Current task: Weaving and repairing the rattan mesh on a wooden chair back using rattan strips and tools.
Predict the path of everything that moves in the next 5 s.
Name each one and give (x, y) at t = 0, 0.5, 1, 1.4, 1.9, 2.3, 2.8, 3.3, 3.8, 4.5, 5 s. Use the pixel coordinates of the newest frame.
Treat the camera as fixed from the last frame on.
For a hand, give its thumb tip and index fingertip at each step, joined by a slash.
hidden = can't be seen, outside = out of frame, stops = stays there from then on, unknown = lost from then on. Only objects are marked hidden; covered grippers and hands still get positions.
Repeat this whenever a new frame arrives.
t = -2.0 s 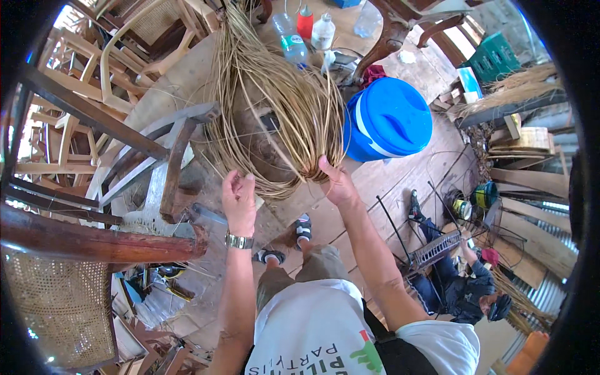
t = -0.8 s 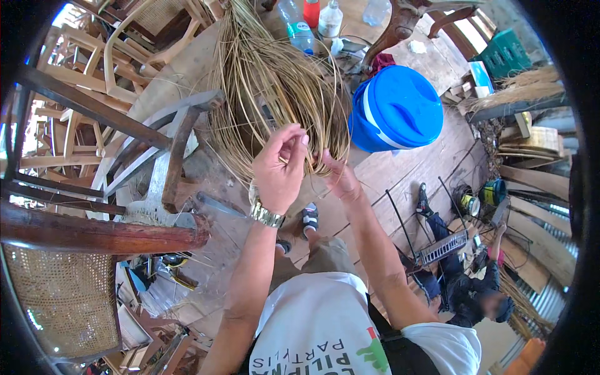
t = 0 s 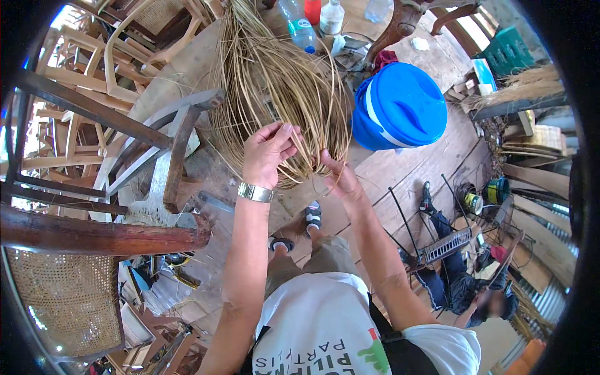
single long rattan strip: hidden hidden hidden hidden hidden hidden hidden hidden hidden (271, 107) (254, 198)
left hand: (269, 127)/(269, 127) (261, 130)/(259, 125) (268, 131)/(268, 133) (272, 134)/(276, 130) (266, 137)/(260, 133) (264, 140)/(262, 140) (263, 142)/(263, 138) (256, 141)/(260, 137) (253, 134)/(255, 130) (266, 135)/(271, 135) (249, 170)/(249, 164)
right hand: (305, 155)/(296, 147) (305, 152)/(296, 149) (305, 151)/(295, 147) (307, 150)/(297, 148) (308, 151)/(297, 148) (308, 150)/(298, 150) (309, 150)/(299, 148) (310, 150)/(300, 150) (309, 151)/(298, 145) (314, 149)/(304, 150) (290, 159)/(284, 155)

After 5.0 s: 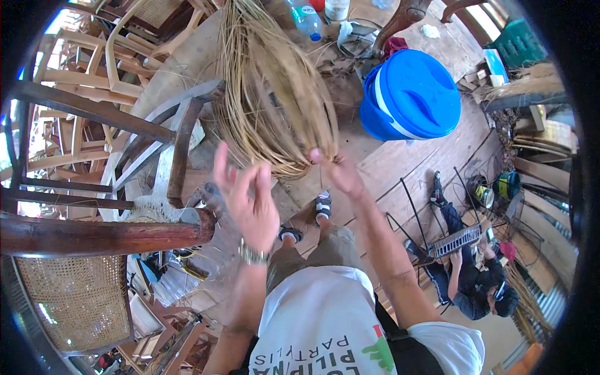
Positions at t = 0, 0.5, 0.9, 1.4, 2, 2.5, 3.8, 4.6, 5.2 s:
bundle of rattan strips: (277, 86) (239, 113) (239, 154) stops
single long rattan strip: (258, 194) (254, 239) (258, 296) (211, 373) (195, 338) (199, 359) outside outside (211, 373)
blue sandpaper piece: (147, 270) (147, 270) (147, 270) (147, 270) (147, 270) (124, 262) (242, 310) (232, 263) (233, 305)
left hand: (246, 172)/(247, 165) (241, 319)/(240, 321) (222, 356)/(223, 355) (218, 372)/(219, 369) (206, 364)/(208, 362) outside outside outside outside
right hand: (293, 155)/(288, 150) (234, 199)/(247, 176) (247, 268)/(264, 253) (201, 330)/(204, 330) outside (125, 347)/(116, 342) outside (225, 356)/(226, 357) outside/(214, 374)

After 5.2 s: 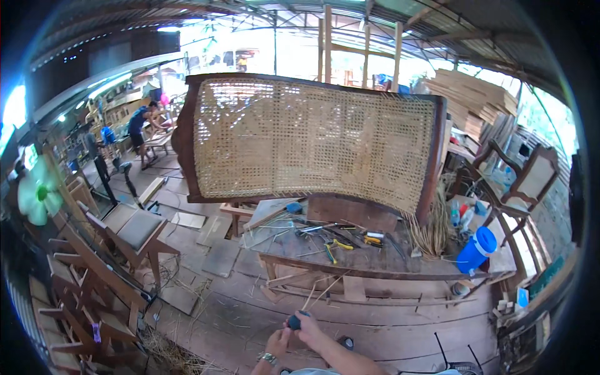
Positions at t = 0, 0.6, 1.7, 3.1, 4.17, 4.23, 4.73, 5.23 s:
single long rattan strip: (309, 298) (212, 371) (174, 312) (206, 318) (293, 343) outside (252, 335) (277, 336)
blue sandpaper piece: (295, 322) (401, 256) (319, 311) (302, 334) (346, 269) (351, 262) (307, 240) (301, 226)
left hand: (270, 333)/(270, 335) outside (189, 317)/(188, 319) (176, 329)/(180, 328) outside outside outside (265, 322)/(264, 326)
right hand: (278, 312)/(277, 314) (387, 260)/(383, 264) (296, 331)/(295, 322) (264, 352)/(264, 342) (330, 263)/(331, 263) (336, 255)/(337, 256) (294, 234)/(305, 232) (278, 275)/(275, 265)

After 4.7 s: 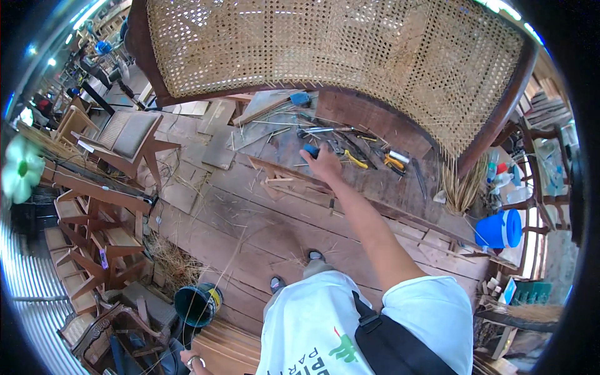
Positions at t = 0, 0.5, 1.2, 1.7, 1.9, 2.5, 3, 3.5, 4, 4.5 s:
single long rattan strip: (225, 270) (241, 293) (247, 246) (184, 289) (161, 288) (150, 298) (173, 285) (219, 288) (231, 261) (241, 271)
blue sandpaper piece: (311, 151) (307, 132) stops
left hand: (174, 343)/(171, 345) (230, 274)/(231, 275) (170, 272)/(169, 275) (168, 294)/(171, 293) (129, 307)/(130, 308) (119, 321)/(119, 323) (131, 299)/(129, 301) (107, 276)/(104, 275) (216, 280)/(226, 287) (175, 255)/(178, 256)
right hand: (286, 152)/(304, 148) (249, 217)/(250, 199) (314, 231)/(315, 227) (185, 294)/(185, 287) (193, 278)/(194, 276) (192, 280)/(193, 278) (228, 274)/(231, 273) (364, 269)/(368, 267) (261, 282)/(263, 279) (295, 283)/(300, 284)

